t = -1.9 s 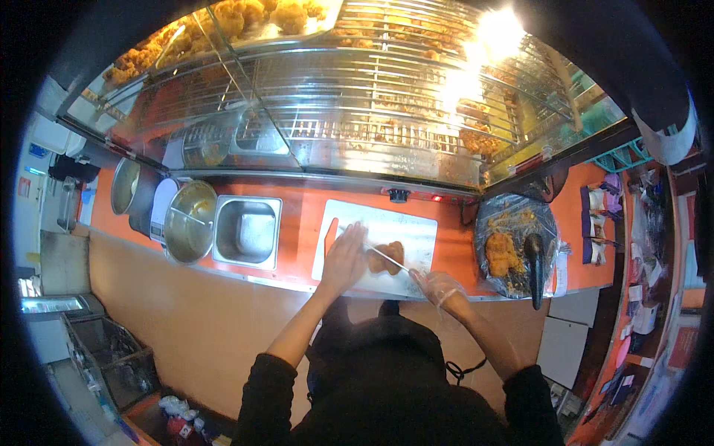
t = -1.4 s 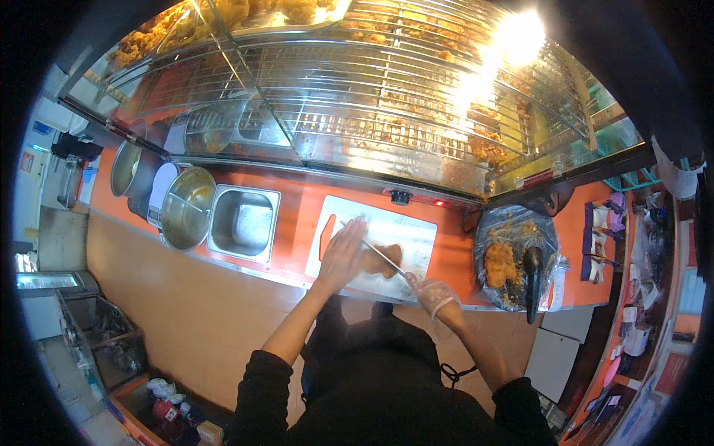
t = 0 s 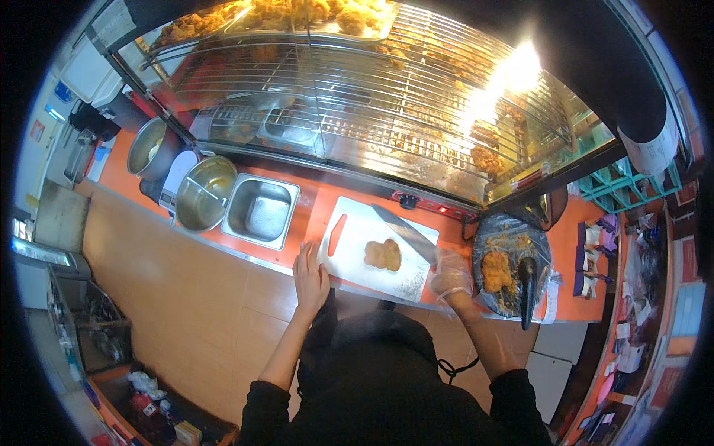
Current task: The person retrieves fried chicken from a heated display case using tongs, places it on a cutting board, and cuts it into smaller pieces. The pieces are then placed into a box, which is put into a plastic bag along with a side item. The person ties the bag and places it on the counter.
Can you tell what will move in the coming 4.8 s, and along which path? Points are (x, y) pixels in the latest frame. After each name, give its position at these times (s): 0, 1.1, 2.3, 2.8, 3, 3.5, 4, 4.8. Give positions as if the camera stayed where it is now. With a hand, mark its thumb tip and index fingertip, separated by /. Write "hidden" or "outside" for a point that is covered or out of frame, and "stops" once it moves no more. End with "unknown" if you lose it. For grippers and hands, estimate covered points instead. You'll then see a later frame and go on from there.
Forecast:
red-handled kitchen knife: (422, 244) (393, 268) (391, 263) (385, 248) (405, 260) (398, 255) (407, 254) (380, 244)
white cutting board: (378, 249) (373, 226) (373, 226) (373, 226) (366, 225) (364, 222) (364, 226) (348, 220)
left hand: (323, 267)/(316, 243) (359, 246)/(366, 222) (358, 242)/(364, 218) (347, 230)/(355, 203) (363, 239)/(374, 212) (358, 239)/(365, 210) (370, 239)/(375, 210) (341, 227)/(342, 201)
right hand: (429, 271)/(434, 255) (403, 273)/(415, 296) (399, 270)/(411, 291) (397, 257)/(410, 280) (412, 268)/(426, 288) (403, 261)/(418, 279) (418, 266)/(420, 261) (387, 246)/(403, 272)

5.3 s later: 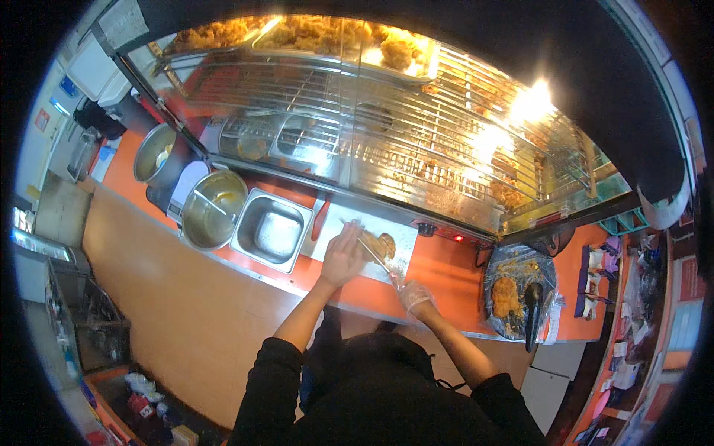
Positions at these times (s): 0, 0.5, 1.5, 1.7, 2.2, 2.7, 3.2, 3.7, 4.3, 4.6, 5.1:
red-handled kitchen knife: (382, 264) (382, 268) (423, 267) (424, 263) (442, 271) stops
white cutting board: (360, 240) (360, 240) (357, 244) (376, 255) stops
broad fried chicken fillet: (377, 246) (377, 246) (377, 246) (377, 246) (390, 273) (372, 257) (413, 255) (594, 310) (594, 305) (602, 305) (598, 309)
left hand: (357, 251)/(357, 226) (349, 251)/(349, 226) (339, 244)/(321, 224) (358, 262)/(339, 240) (352, 269)/(340, 248) (327, 264)/(319, 252) (348, 297)/(341, 286) (398, 314)/(384, 304) (469, 324)/(452, 316) (472, 327)/(457, 321) (460, 332)/(452, 325)
right hand: (391, 271)/(404, 291) (387, 271)/(400, 290) (434, 278)/(446, 288) (446, 276)/(453, 274) (369, 278)/(378, 260) (366, 264)/(369, 250) (410, 252)/(402, 252) (590, 303)/(584, 302) (585, 297)/(588, 295) (592, 303)/(591, 300) (593, 305)/(595, 304)

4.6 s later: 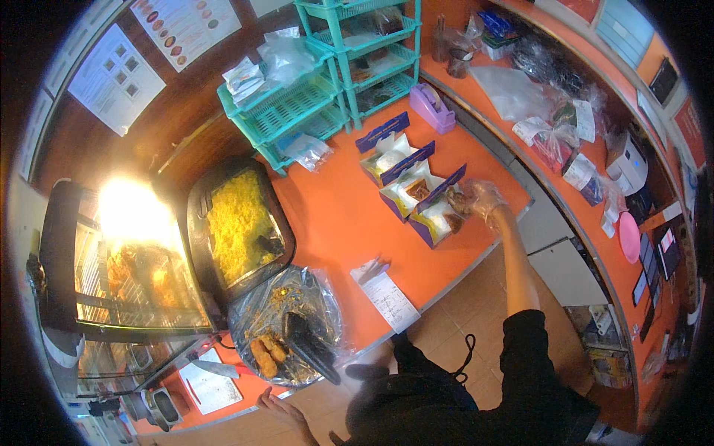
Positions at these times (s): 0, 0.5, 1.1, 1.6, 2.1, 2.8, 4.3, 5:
red-handled kitchen knife: (225, 370) (225, 370) (225, 370) (225, 370) (229, 365) (198, 390) (205, 386) (211, 390)
broad fried chicken fillet: (460, 200) (445, 224) (445, 224) hidden hidden hidden hidden hidden
oval fried chicken fillet: (263, 358) (263, 358) (265, 353) (208, 391) (192, 389) stops
left hand: (271, 395)/(270, 392) (266, 404)/(266, 398) (249, 441)/(250, 436) outside (239, 441)/(238, 439) (197, 395)/(185, 387) (204, 378)/(192, 366) (207, 388)/(193, 375)
right hand: (457, 202)/(459, 195) (460, 204)/(464, 198) (269, 341)/(279, 325) (216, 381)/(218, 371) (265, 356)/(265, 348) (222, 385)/(249, 385) (222, 377)/(251, 375) (227, 387)/(255, 384)

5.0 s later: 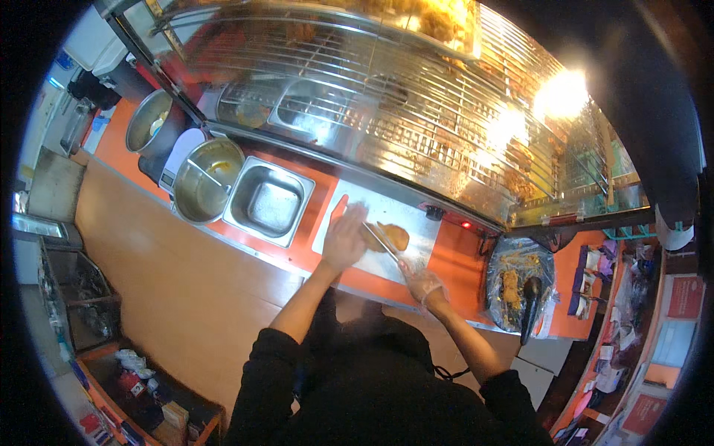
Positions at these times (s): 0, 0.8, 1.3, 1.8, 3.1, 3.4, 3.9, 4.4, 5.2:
red-handled kitchen knife: (392, 255) (385, 246) (381, 247) (376, 242) (401, 259) (398, 252) (412, 254) (406, 253) (423, 250)
left hand: (361, 238)/(364, 211) (350, 231)/(350, 204) (355, 230)/(351, 202) (344, 218)/(339, 189) (375, 233)/(383, 212) (361, 234)/(376, 210) (375, 232)/(384, 206) (382, 243)/(389, 215) (347, 244)/(351, 214)
right hand: (400, 264)/(414, 282) (397, 256)/(411, 275) (388, 252)/(398, 263) (389, 250)/(395, 264) (407, 268)/(415, 289) (406, 266)/(410, 287) (419, 257)/(428, 285) (410, 270)/(419, 283) (426, 273)/(437, 278)

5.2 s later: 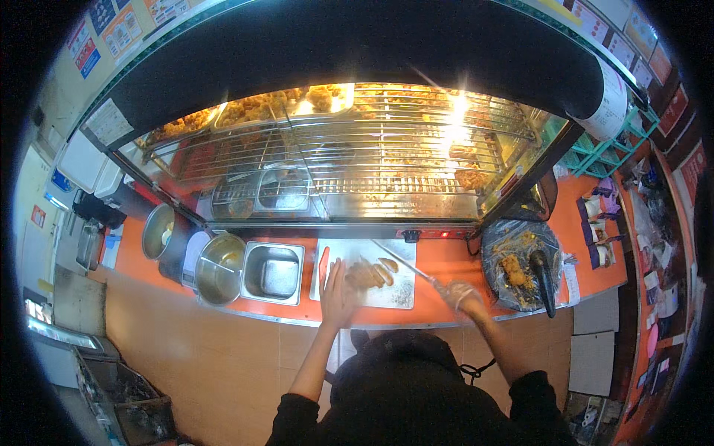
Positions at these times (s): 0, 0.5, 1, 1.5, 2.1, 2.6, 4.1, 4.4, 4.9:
red-handled kitchen knife: (419, 273) (437, 278) stops
oval fried chicken fillet: (371, 274) (371, 274) (382, 264) (617, 233) (611, 227) (611, 229) hidden hidden hidden
small fried chicken fillet: (513, 271) (513, 271) (513, 271) (513, 271) (513, 271) (513, 271) (513, 265) (453, 256) (374, 279)
left hand: (350, 290)/(343, 264) (330, 321)/(326, 303) (335, 321)/(332, 305) (377, 309)/(365, 293) (447, 280)/(436, 268) (445, 285)/(436, 274) (367, 360)/(367, 348) (331, 377)/(329, 365) (328, 364)/(325, 352)
right hand: (431, 292)/(446, 294) (378, 278)/(388, 260) (360, 271)/(361, 268) (573, 237)/(564, 241) (599, 228)/(601, 228) (602, 227)/(604, 226) (505, 270)/(510, 258) (446, 263)/(445, 245) (405, 273)/(404, 256)

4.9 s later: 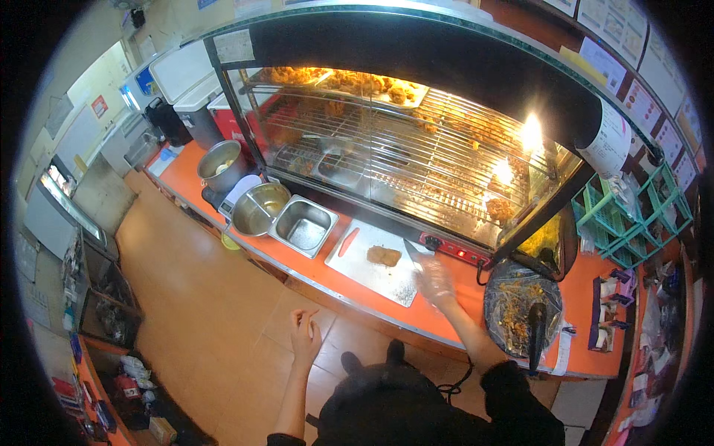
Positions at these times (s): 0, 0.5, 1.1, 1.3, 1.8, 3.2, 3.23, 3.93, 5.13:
red-handled kitchen knife: (417, 259) (436, 290) (419, 287) (405, 279) (406, 284) (410, 283) (411, 282) (413, 270) (396, 274)
white cutting board: (377, 261) (378, 259) (389, 277) (389, 267) (380, 251) stops
left hand: (314, 323)/(317, 310) (354, 249)/(339, 234) (355, 263)/(343, 255) (363, 260)/(353, 245) (378, 267)/(378, 249) (376, 274)/(376, 253) (376, 275)/(376, 253) (383, 263)/(379, 241) (370, 267)/(366, 245)
right hand: (417, 276)/(422, 262) (454, 309)/(459, 304) (431, 298)/(444, 320) (416, 289)/(427, 317) (417, 291)/(432, 315) (419, 288)/(436, 306) (419, 288)/(437, 306) (423, 277)/(439, 290) (405, 277)/(426, 296)

